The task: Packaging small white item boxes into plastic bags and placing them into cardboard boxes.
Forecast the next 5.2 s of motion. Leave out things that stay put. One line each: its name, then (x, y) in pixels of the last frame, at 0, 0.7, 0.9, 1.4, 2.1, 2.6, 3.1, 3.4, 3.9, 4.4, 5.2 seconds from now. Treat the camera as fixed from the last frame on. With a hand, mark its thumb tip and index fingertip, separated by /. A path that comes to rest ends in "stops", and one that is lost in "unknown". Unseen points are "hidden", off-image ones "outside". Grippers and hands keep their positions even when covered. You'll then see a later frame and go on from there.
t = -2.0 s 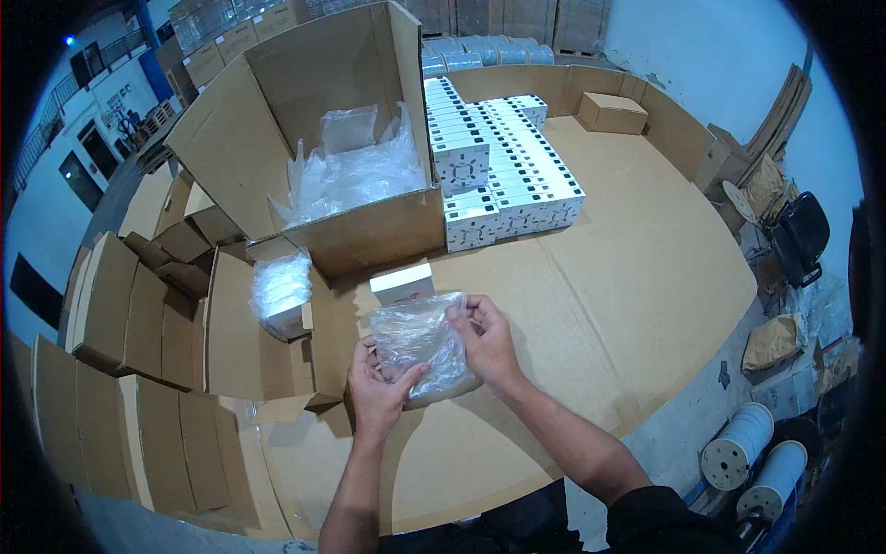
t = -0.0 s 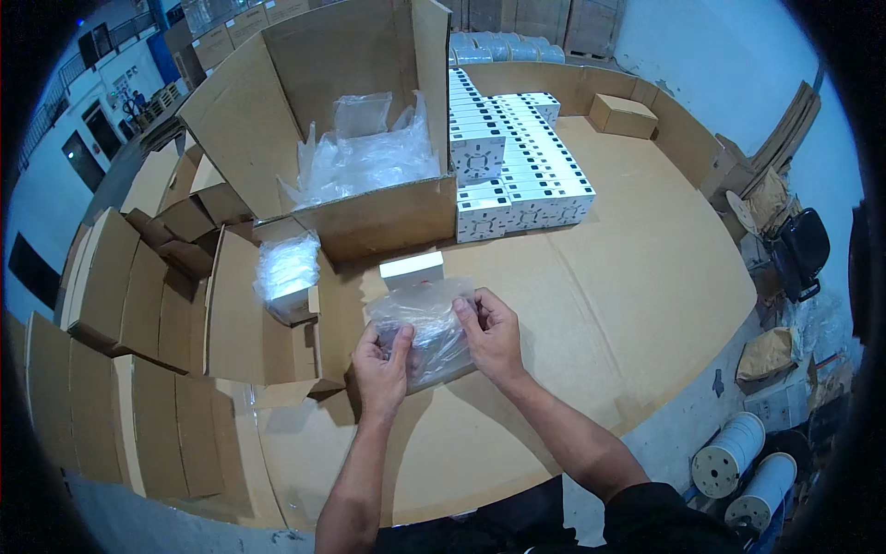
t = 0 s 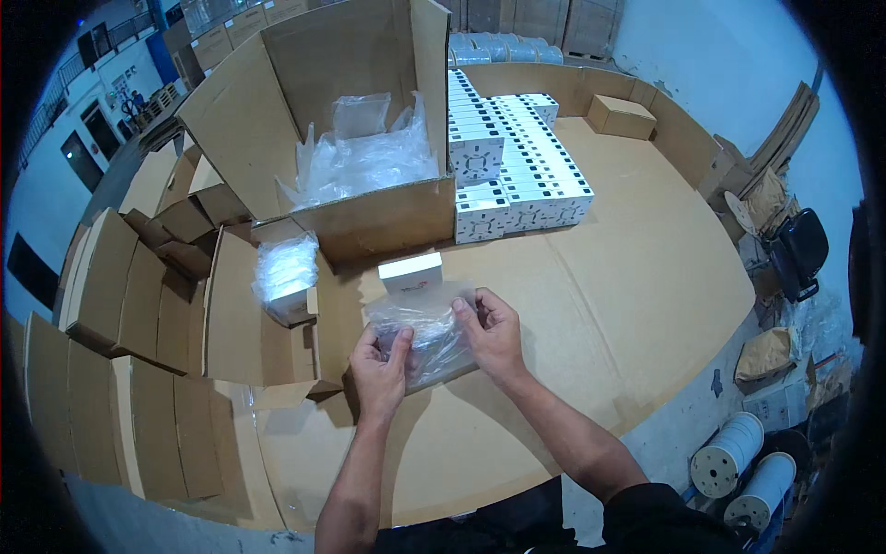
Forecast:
clear plastic bag: (424, 334) (420, 334) (410, 336) (395, 339) (395, 337) (407, 340) (421, 326) (407, 323) (410, 326) (410, 328) (417, 331)
small white box with logo: (411, 274) (411, 274) (411, 274) (411, 274) (411, 274) (411, 274) (411, 274) (413, 277) (433, 237) (422, 251) (423, 281)
left hand: (407, 327)/(404, 325) (416, 331)/(403, 328) (416, 333)/(401, 326) (417, 337)/(395, 324) (422, 339)/(397, 313) (438, 356)/(412, 329) (433, 354)/(413, 331) (423, 348)/(405, 328) stops
right hand: (458, 301)/(459, 314) (431, 313)/(431, 294) (428, 318)/(431, 309) (407, 332)/(402, 310) (377, 335)/(370, 317) (395, 326)/(397, 318) (483, 241)/(463, 227) (442, 288)/(431, 247) (454, 255)/(469, 233) (455, 258)/(466, 246) (453, 266)/(463, 253)

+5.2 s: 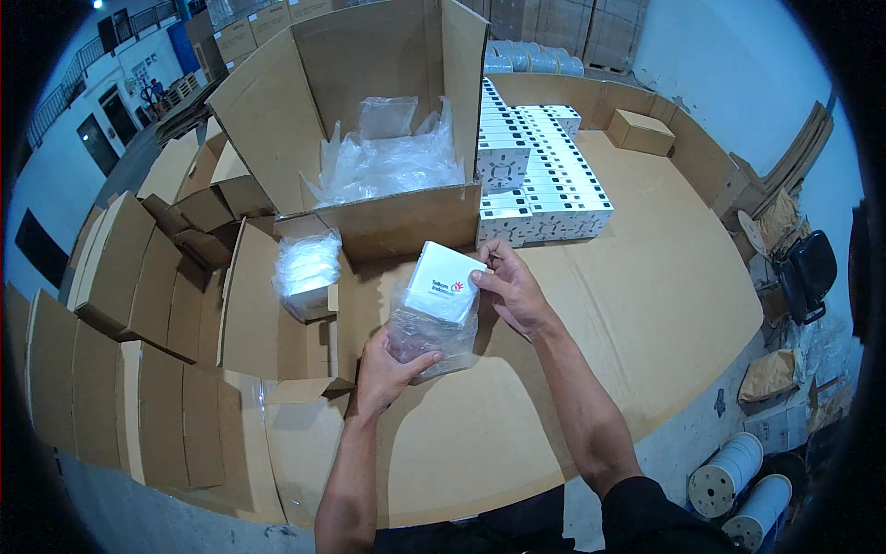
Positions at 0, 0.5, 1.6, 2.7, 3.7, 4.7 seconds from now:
clear plastic bag: (433, 334) (441, 337) (429, 297) (439, 318) stops
small white box with logo: (444, 284) (436, 309) (429, 301) (442, 321) stops
left hand: (439, 355)/(423, 328) (420, 322)/(420, 312) (381, 288)/(399, 271) (419, 310)/(415, 307) (414, 301)/(399, 299) (447, 324)/(438, 303)
right hand: (474, 271)/(484, 259) (459, 285)/(464, 276) (478, 272)/(478, 267) (462, 305)/(460, 308) (460, 321)/(448, 301) (468, 320)/(459, 304)

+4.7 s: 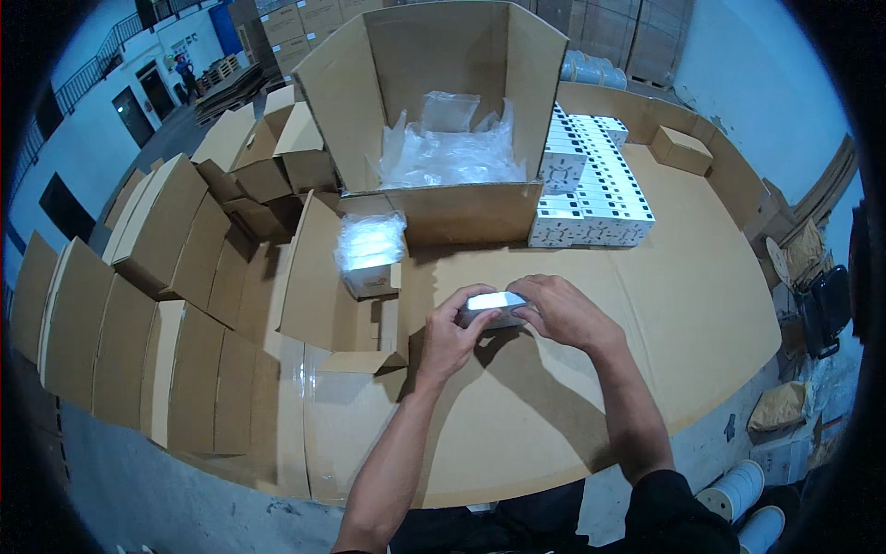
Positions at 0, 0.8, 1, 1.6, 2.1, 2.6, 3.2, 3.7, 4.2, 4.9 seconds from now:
clear plastic bag: (494, 309) (357, 253) (355, 264) (368, 270) (371, 284) stops
small white box with logo: (494, 310) (360, 257) (358, 267) (370, 274) (372, 289) stops
small white box with logo: hidden hidden hidden hidden hidden hidden hidden hidden (618, 157) (679, 232)
left hand: (498, 313)/(490, 292) (463, 421)/(451, 390) (464, 421)/(454, 393) (464, 422)/(456, 396) (464, 423)/(456, 398) (471, 418)/(464, 384) (504, 337)/(504, 304) (516, 332)/(510, 298) (515, 329)/(511, 296) (509, 324)/(508, 295)
right hand: (518, 310)/(511, 294) (400, 263)/(397, 245) (398, 272)/(395, 251) (401, 268)/(393, 248) (391, 277)/(384, 265) (487, 289)/(475, 244) (629, 163)/(627, 158) (623, 154)/(618, 134) (623, 161)/(618, 148) (682, 235)/(685, 226)

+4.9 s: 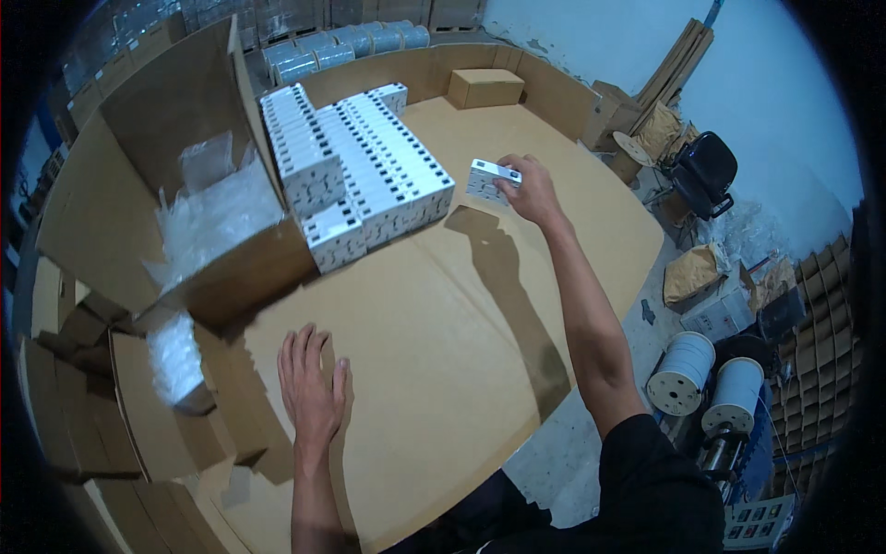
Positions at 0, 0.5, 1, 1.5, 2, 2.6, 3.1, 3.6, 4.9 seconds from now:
small white box with logo: (493, 181) (341, 327) (281, 326) (286, 325) (286, 331) stops
clear plastic bag: hidden hidden hidden hidden hidden hidden hidden (218, 205) (319, 361)
left hand: (339, 363)/(322, 337) (298, 352)/(293, 338) (269, 344)/(268, 334) (281, 350)/(266, 332) (284, 357)/(264, 337) (259, 346)/(245, 329) (204, 193)/(194, 193) (207, 193)/(195, 186) (306, 379)/(305, 368)
right hand: (499, 181)/(500, 170) (356, 313)/(351, 293) (320, 340)/(308, 327) (321, 327)/(320, 298) (325, 333)/(316, 302) (351, 313)/(333, 290) (349, 314)/(337, 300) (348, 315)/(339, 300) (331, 335)/(329, 337)

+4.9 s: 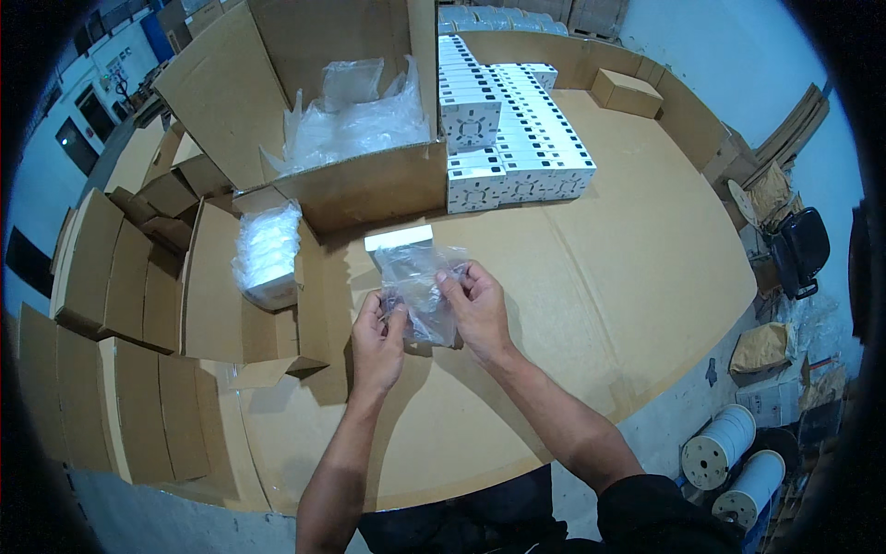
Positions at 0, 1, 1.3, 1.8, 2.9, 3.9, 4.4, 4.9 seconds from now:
clear plastic bag: (421, 292) (409, 312) (412, 315) (403, 311) (408, 307) (410, 312) (413, 314) (420, 318)
left hand: (401, 307)/(402, 296) (360, 297)/(369, 297) (368, 300)/(373, 306) (361, 295)/(368, 301) (369, 297)/(376, 302) (364, 296)/(379, 301) (424, 317)/(394, 290) (432, 324)/(406, 297)
right hand: (445, 270)/(440, 273) (447, 267)/(443, 275) (447, 263)/(441, 277) (428, 287)/(433, 302) (443, 269)/(440, 277) (442, 272)/(440, 290) (445, 274)/(442, 283) (444, 292)/(445, 264)

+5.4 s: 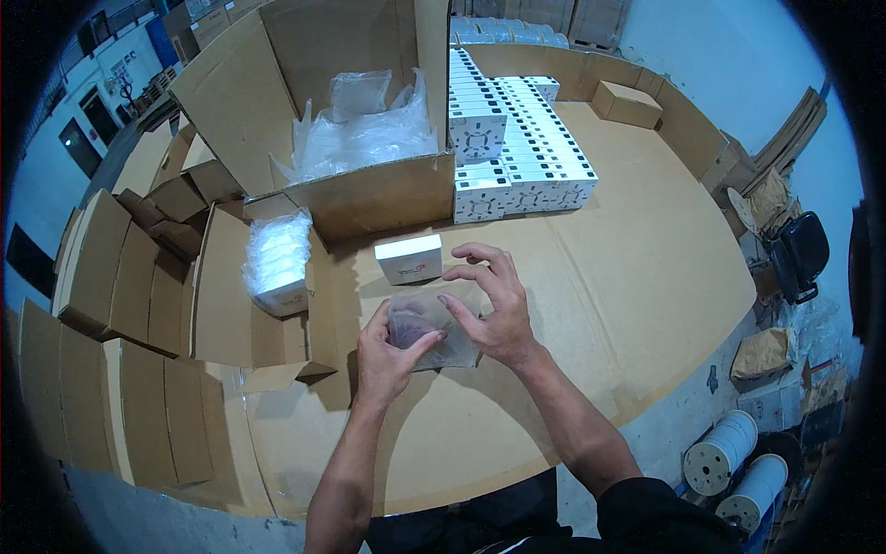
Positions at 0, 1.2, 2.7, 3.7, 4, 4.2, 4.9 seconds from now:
small white box with logo: (410, 259) (410, 259) (410, 259) (427, 210) (419, 233) (418, 247) (414, 285)
clear plastic bag: (432, 330) (416, 328) (412, 305) (413, 309) stops
left hand: (441, 334)/(419, 308) (425, 323)/(402, 305) (431, 335)/(401, 303) (431, 340)/(400, 301) (427, 337)/(398, 301) (428, 336)/(399, 299) (413, 311)/(401, 296)
right hand: (449, 299)/(452, 279) (431, 310)/(426, 300) (454, 247)/(439, 221) (462, 228)/(473, 213) (458, 234)/(466, 223) (455, 241)/(463, 226) (438, 263)/(443, 246)

